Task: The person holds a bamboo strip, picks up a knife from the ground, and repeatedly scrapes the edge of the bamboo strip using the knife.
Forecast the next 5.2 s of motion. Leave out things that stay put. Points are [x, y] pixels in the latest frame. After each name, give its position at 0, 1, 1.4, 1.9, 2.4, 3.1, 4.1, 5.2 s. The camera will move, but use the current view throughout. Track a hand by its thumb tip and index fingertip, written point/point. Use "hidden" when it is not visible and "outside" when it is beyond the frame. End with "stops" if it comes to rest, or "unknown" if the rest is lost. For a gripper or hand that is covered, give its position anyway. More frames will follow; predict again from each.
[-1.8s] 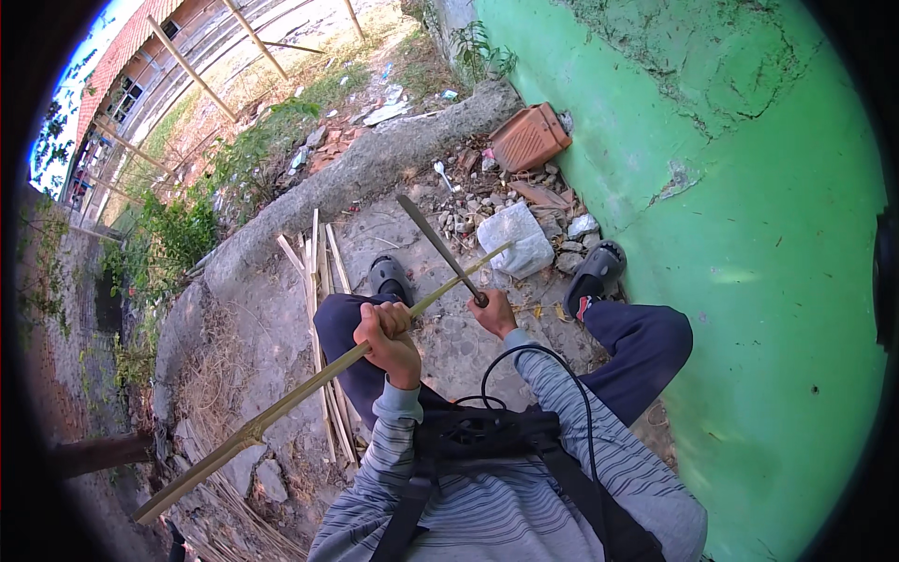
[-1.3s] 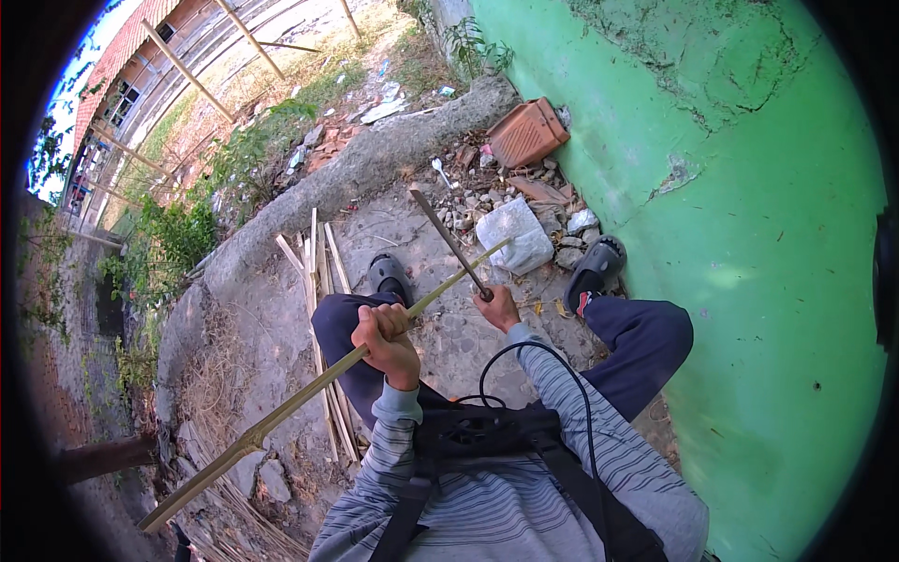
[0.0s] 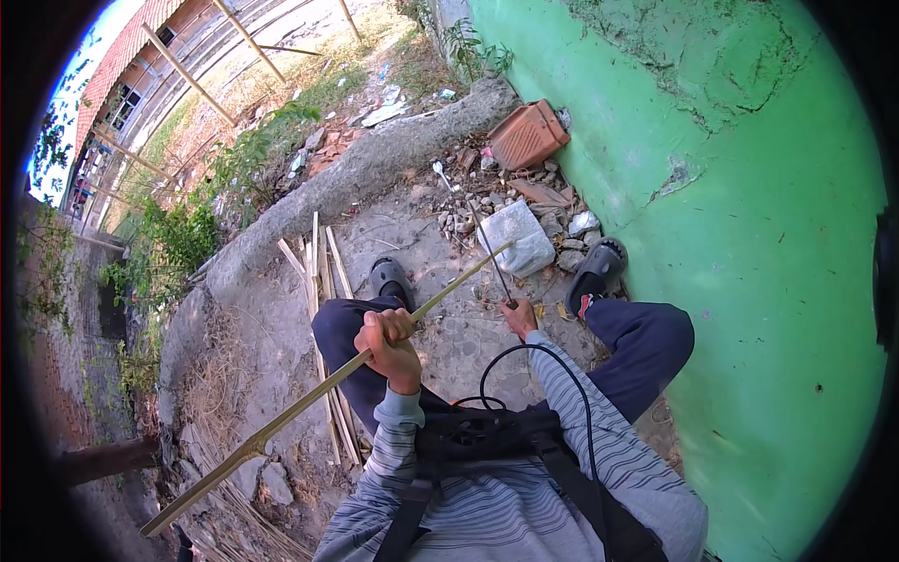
long bamboo strip: [337, 377] [333, 366] [327, 362] [323, 354] [325, 358] [331, 367] [330, 356] [326, 354]
long-bladed knife: [493, 259] [455, 252] [450, 251] [449, 255] [462, 249] [474, 253] [449, 247] [443, 247]
left hand: [363, 316]/[386, 343] [346, 314]/[372, 334] [341, 311]/[369, 331] [334, 311]/[360, 329] [338, 311]/[365, 332] [352, 314]/[373, 340] [365, 313]/[370, 341] [354, 313]/[363, 340]
right hand: [501, 304]/[505, 313] [474, 302]/[483, 307] [470, 306]/[478, 311] [468, 308]/[478, 311] [475, 304]/[483, 309] [482, 303]/[485, 311] [468, 300]/[480, 306] [467, 298]/[476, 303]

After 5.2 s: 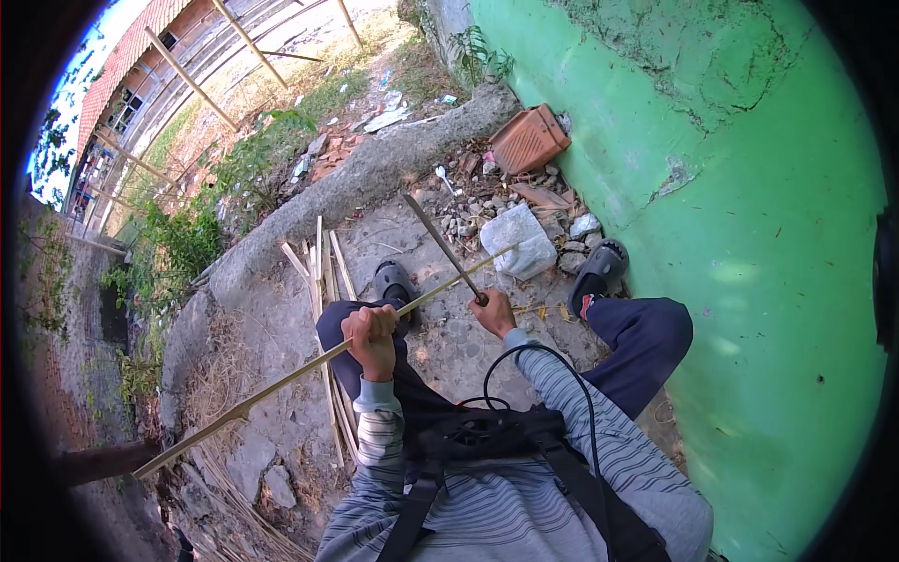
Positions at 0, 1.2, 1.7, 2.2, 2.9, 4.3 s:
long bamboo strip: [332, 353] [336, 360] [342, 364] [341, 368] [346, 367] [330, 215]
long-bladed knife: [445, 249] [471, 245] [487, 250] [461, 254] [482, 256] [505, 259]
left hand: [360, 311]/[368, 338] [370, 315]/[375, 343] [387, 316]/[387, 344] [381, 318]/[384, 346] [389, 316]/[391, 345] [377, 185]/[376, 225]
right hand: [470, 298]/[479, 303] [483, 297]/[490, 303] [493, 297]/[500, 301] [483, 302]/[489, 306] [495, 303]/[501, 306] [494, 289]/[500, 304]

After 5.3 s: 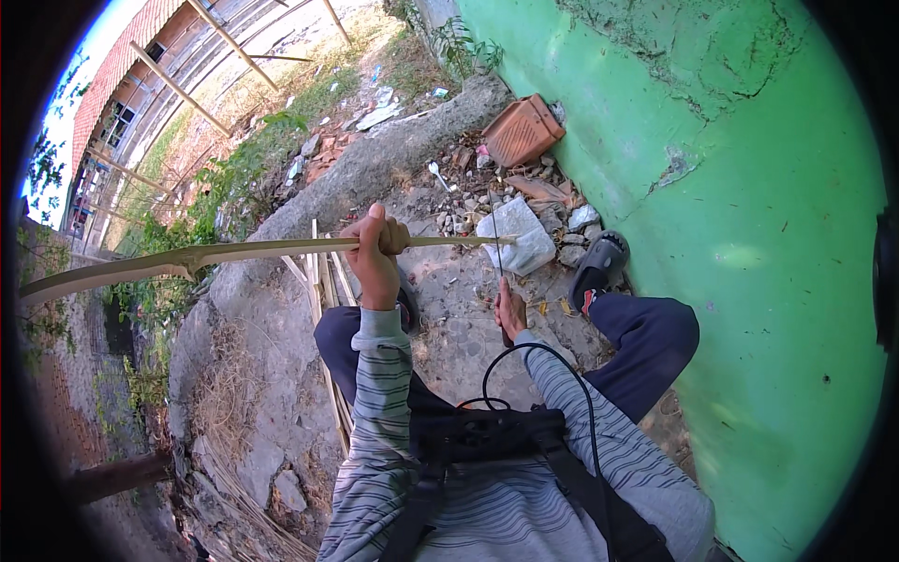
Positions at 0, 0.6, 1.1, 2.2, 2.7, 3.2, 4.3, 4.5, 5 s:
long bamboo strip: [317, 244] [317, 241] [321, 238] [327, 250] [325, 260] [315, 258] [319, 271] [319, 279] [329, 281]
long-bladed knife: [499, 254] [497, 253] [503, 252] [478, 245] [478, 243] [504, 252] [510, 255] [494, 264] [516, 255]
left hand: [371, 207]/[372, 250] [374, 205]/[375, 245] [385, 205]/[385, 248] [393, 211]/[394, 256] [376, 219]/[381, 261] [367, 219]/[371, 260] [370, 230]/[371, 271] [378, 232]/[378, 273] [387, 236]/[386, 276]
right hand: [504, 278]/[499, 304] [481, 296]/[487, 302] [498, 298]/[502, 306] [480, 290]/[490, 300] [490, 290]/[499, 293] [501, 296]/[507, 303] [503, 300]/[510, 307] [497, 297]/[505, 306] [519, 298]/[528, 307]

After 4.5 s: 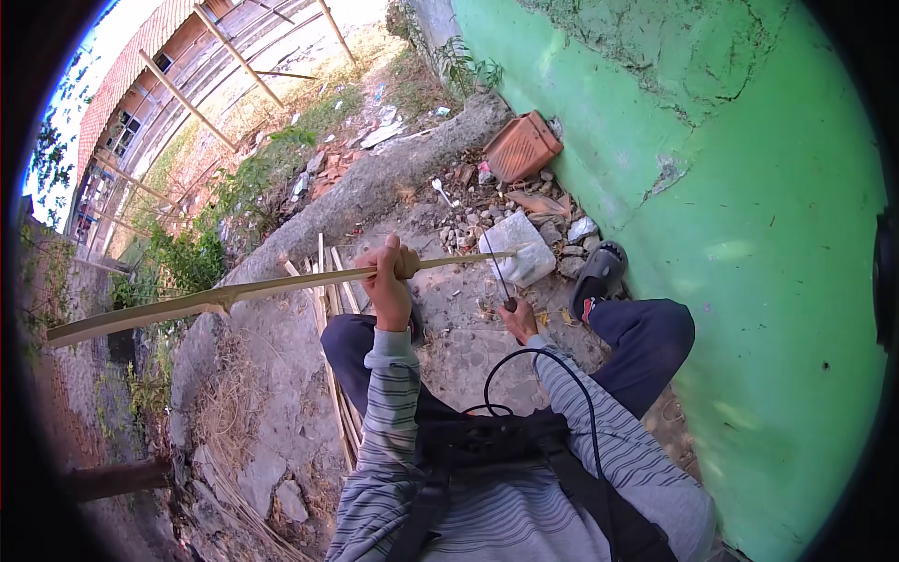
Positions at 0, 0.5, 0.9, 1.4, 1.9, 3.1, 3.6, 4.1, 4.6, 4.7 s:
long bamboo strip: [334, 277] [344, 279] [340, 275] [346, 266] [335, 272] [341, 282] [339, 281] [338, 280] [325, 327] [330, 333]
long-bladed knife: [500, 274] [521, 267] [514, 265] [534, 273] [515, 274] [500, 264] [524, 280] [537, 293] [526, 265] [519, 254]
left hand: [391, 234]/[391, 273] [401, 238]/[398, 276] [391, 236]/[390, 275] [396, 232]/[392, 270] [393, 234]/[390, 271] [401, 243]/[398, 280] [398, 243]/[394, 279] [386, 242]/[386, 280] [345, 285]/[366, 306] [346, 295]/[371, 313]
right hand: [503, 306]/[511, 315] [524, 309]/[533, 317] [509, 307]/[516, 315] [531, 317]/[539, 321] [513, 314]/[520, 322] [507, 313]/[513, 316] [513, 321]/[521, 325] [527, 330]/[532, 335] [514, 310]/[520, 318] [510, 301]/[515, 312]

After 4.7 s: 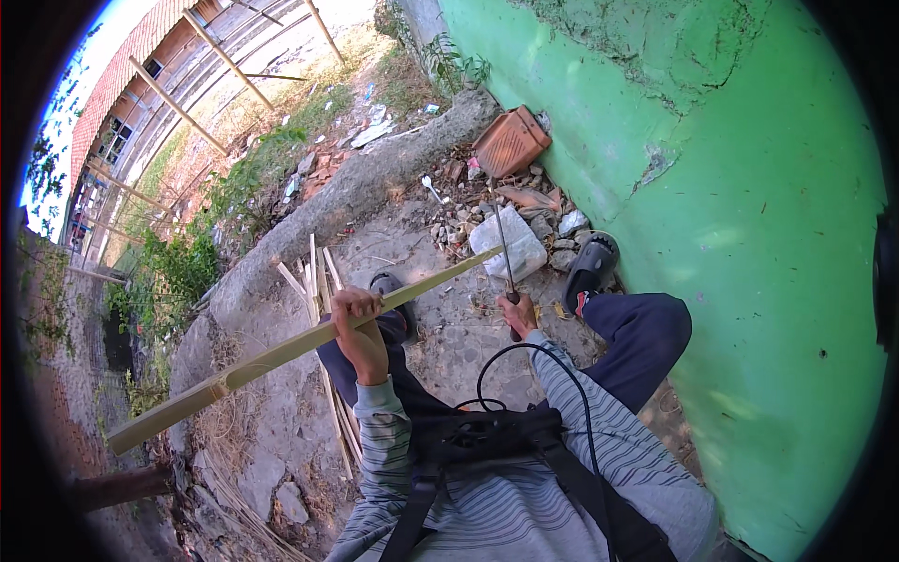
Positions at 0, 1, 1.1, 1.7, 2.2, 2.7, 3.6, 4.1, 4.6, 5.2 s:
long bamboo strip: [316, 336] [324, 363] [324, 362] [339, 372] [332, 371] [336, 374] [334, 377] [334, 374] [336, 374] [338, 381]
long-bladed knife: [504, 250] [418, 275] [408, 273] [421, 278] [398, 289] [387, 289] [419, 273] [434, 269] [445, 262] [471, 254]
left hand: [330, 297]/[355, 314] [337, 320]/[361, 339] [338, 319]/[363, 338] [354, 324]/[380, 343] [347, 324]/[372, 343] [352, 324]/[376, 344] [353, 325]/[376, 344] [349, 323]/[372, 344] [358, 322]/[378, 343] [357, 328]/[379, 349]
right hand: [498, 298]/[503, 309] [451, 328]/[464, 331] [448, 331]/[459, 332] [453, 331]/[464, 334] [446, 338]/[453, 335] [444, 338]/[451, 336] [457, 324]/[464, 324] [465, 317]/[472, 318] [475, 308]/[483, 308] [488, 306]/[495, 309]

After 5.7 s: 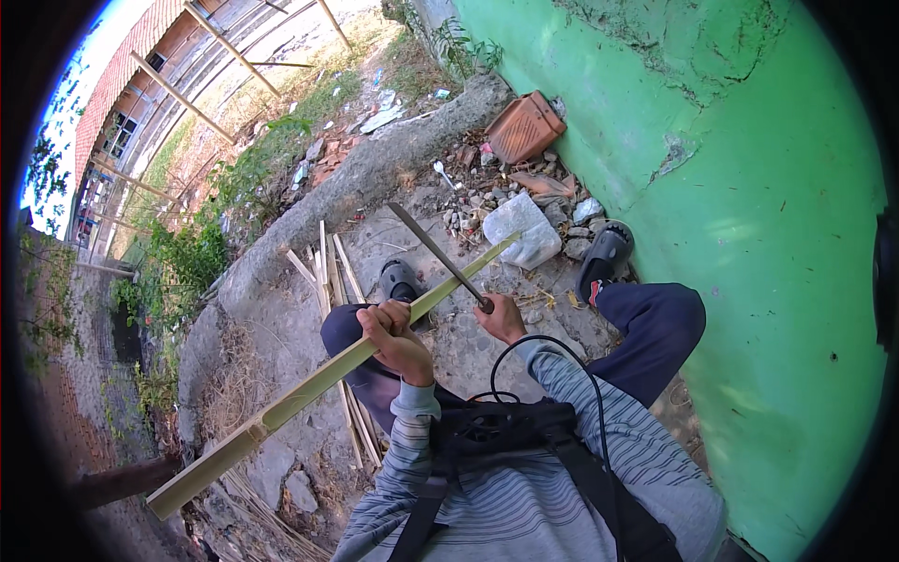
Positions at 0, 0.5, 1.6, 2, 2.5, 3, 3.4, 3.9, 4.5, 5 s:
long bamboo strip: [346, 361] [353, 365] [353, 371] [351, 381] [353, 368] [341, 361] [342, 360] [331, 347] [340, 353] [342, 365]
long-bladed knife: [442, 259] [461, 247] [466, 244] [439, 255] [473, 245] [460, 243] [461, 246] [472, 250] [469, 240] [459, 244]
left hand: [359, 313]/[385, 332] [371, 314]/[395, 334] [369, 318]/[391, 340] [376, 322]/[394, 346] [373, 315]/[396, 338] [355, 315]/[382, 333] [349, 317]/[378, 331] [374, 306]/[369, 319] [343, 303]/[371, 328] [360, 304]/[383, 333]
right hand: [475, 308]/[482, 309] [487, 302]/[495, 305] [493, 296]/[501, 298] [483, 299]/[490, 299] [489, 298]/[495, 302] [483, 298]/[492, 300] [486, 299]/[493, 301] [477, 299]/[485, 308] [491, 295]/[497, 298] [489, 296]/[495, 298]

